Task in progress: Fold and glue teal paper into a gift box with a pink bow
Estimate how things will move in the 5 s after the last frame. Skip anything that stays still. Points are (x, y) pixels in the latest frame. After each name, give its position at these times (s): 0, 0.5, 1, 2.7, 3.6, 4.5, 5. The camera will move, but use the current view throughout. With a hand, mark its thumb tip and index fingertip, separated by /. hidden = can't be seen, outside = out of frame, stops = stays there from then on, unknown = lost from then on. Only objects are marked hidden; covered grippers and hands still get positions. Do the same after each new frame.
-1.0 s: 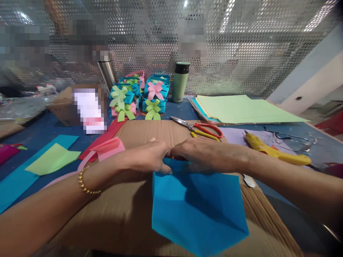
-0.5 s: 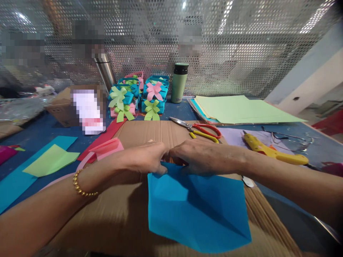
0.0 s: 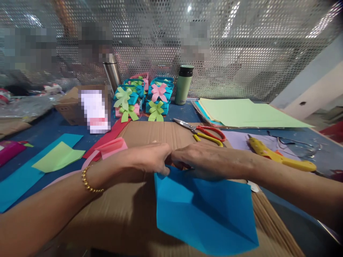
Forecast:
creased teal paper sheet: (205, 211) (199, 213) (203, 221) (197, 228) (185, 218) (175, 209) (177, 232)
left hand: (166, 173)/(161, 168) (165, 174)/(161, 169) (166, 176)/(162, 170) (174, 193)/(165, 175) (165, 174)/(160, 177) unknown
right hand: (188, 168)/(182, 170) (184, 171)/(178, 172) (180, 178)/(176, 175) (183, 183)/(186, 189) (181, 183)/(181, 181) (184, 185)/(179, 172) (181, 180)/(186, 178)

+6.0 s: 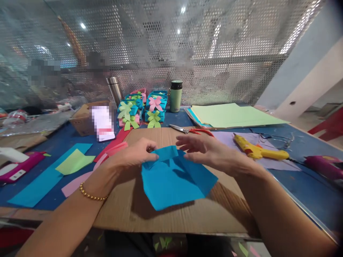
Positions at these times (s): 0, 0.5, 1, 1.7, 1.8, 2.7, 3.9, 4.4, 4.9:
creased teal paper sheet: (176, 178) (182, 198) (186, 205) (191, 215) (190, 215) (180, 223) (186, 231) (168, 217) (170, 202)
left hand: (159, 159)/(156, 159) (163, 170)/(160, 169) (163, 174)/(164, 175) (161, 179)/(158, 178) (161, 178)/(158, 178) (166, 180)/(154, 178) (168, 184)/(158, 186) (165, 175)/(152, 173) (164, 166)/(155, 170)
right hand: (184, 155)/(175, 140) (179, 166)/(175, 169) (181, 171)/(177, 176) (176, 176)/(184, 178) (176, 176)/(183, 178) (168, 176)/(186, 178) (170, 180)/(181, 182) (171, 176)/(175, 175) (185, 170)/(177, 168)

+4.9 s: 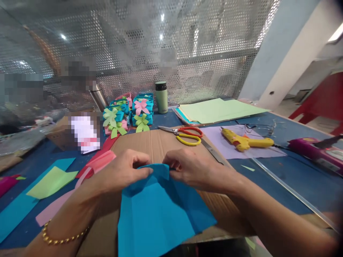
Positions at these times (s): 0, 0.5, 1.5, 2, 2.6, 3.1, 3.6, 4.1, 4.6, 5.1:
creased teal paper sheet: (160, 211) (158, 212) (161, 225) (158, 223) (156, 220) (155, 220) (157, 221) (162, 218) stops
left hand: (151, 171)/(142, 177) (150, 172)/(140, 177) (151, 184)/(147, 191) (151, 182)/(146, 187) (152, 176)/(144, 181) (151, 177)/(146, 184) (151, 178)/(148, 186) (151, 178)/(149, 183) (156, 177)/(147, 185) (155, 180)/(143, 185)
right hand: (173, 172)/(165, 171) (176, 171)/(170, 177) (163, 177)/(165, 183) (173, 174)/(167, 176) (161, 168)/(165, 170) (178, 175)/(173, 181) (179, 174)/(175, 182) (176, 173)/(170, 178) stops

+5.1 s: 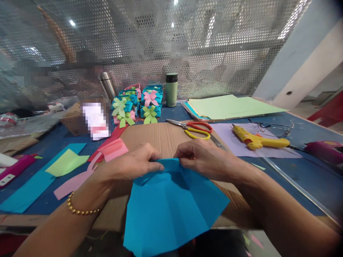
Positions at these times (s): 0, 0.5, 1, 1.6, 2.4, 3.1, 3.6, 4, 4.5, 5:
creased teal paper sheet: (170, 206) (169, 207) (175, 212) (183, 217) (178, 222) (178, 219) (175, 223) (173, 224) (169, 221) (163, 207)
left hand: (165, 170)/(153, 173) (164, 173)/(156, 175) (164, 175)/(156, 177) (168, 180)/(164, 177) (170, 182)/(166, 176) (166, 173)/(152, 174) (166, 175)/(150, 177) (164, 175)/(147, 174) (163, 174)/(146, 175) (163, 160)/(152, 169)
right hand: (186, 162)/(180, 167) (186, 164)/(179, 168) (187, 166)/(178, 173) (169, 164)/(179, 173) (173, 170)/(170, 174) (173, 165)/(174, 171) (175, 170)/(182, 177) (177, 169)/(181, 175) (178, 168)/(179, 170) (187, 159)/(179, 161)

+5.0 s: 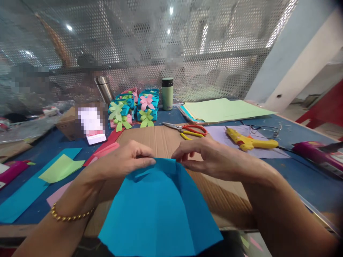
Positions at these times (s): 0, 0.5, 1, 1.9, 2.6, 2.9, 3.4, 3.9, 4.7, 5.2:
creased teal paper sheet: (159, 210) (158, 205) (160, 207) (169, 211) (175, 218) (188, 224) (189, 219) (187, 221) (189, 221) (186, 223)
left hand: (159, 163)/(147, 172) (159, 161)/(148, 171) (158, 163)/(145, 172) (159, 170)/(143, 175) (162, 175)/(147, 180) (169, 176)/(158, 184) (163, 184)/(162, 182) (150, 185)/(165, 186) (144, 184)/(153, 192) (153, 177)/(155, 188)
right hand: (182, 162)/(174, 164) (181, 160)/(175, 164) (180, 155)/(175, 163) (185, 168)/(186, 173) (180, 172)/(185, 177) (174, 178)/(178, 179) (176, 174)/(184, 177) (179, 180)/(189, 184) (177, 182)/(188, 186) (178, 184)/(185, 188)

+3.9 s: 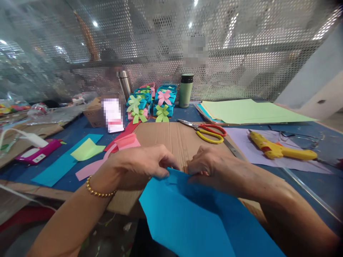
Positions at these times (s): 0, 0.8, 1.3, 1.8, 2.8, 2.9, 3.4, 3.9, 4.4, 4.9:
creased teal paper sheet: (201, 218) (203, 218) (200, 219) (200, 219) (195, 222) (195, 222) (197, 224) (194, 218) (190, 222) (167, 186)
left hand: (165, 177)/(180, 181) (160, 175)/(168, 184) (169, 169)/(170, 181) (176, 178)/(161, 180) (172, 187)/(159, 180) (170, 185)/(160, 180) (181, 186)/(168, 185) (176, 178)/(163, 178) (186, 179)/(174, 182) (178, 147)/(175, 155)
right hand: (194, 177)/(205, 182) (192, 179)/(204, 185) (193, 181)/(201, 186) (197, 178)/(202, 185) (193, 180)/(200, 188) (194, 180)/(201, 188) (193, 181)/(195, 188) (195, 175)/(205, 181) (197, 177)/(208, 186) (208, 135)/(208, 148)

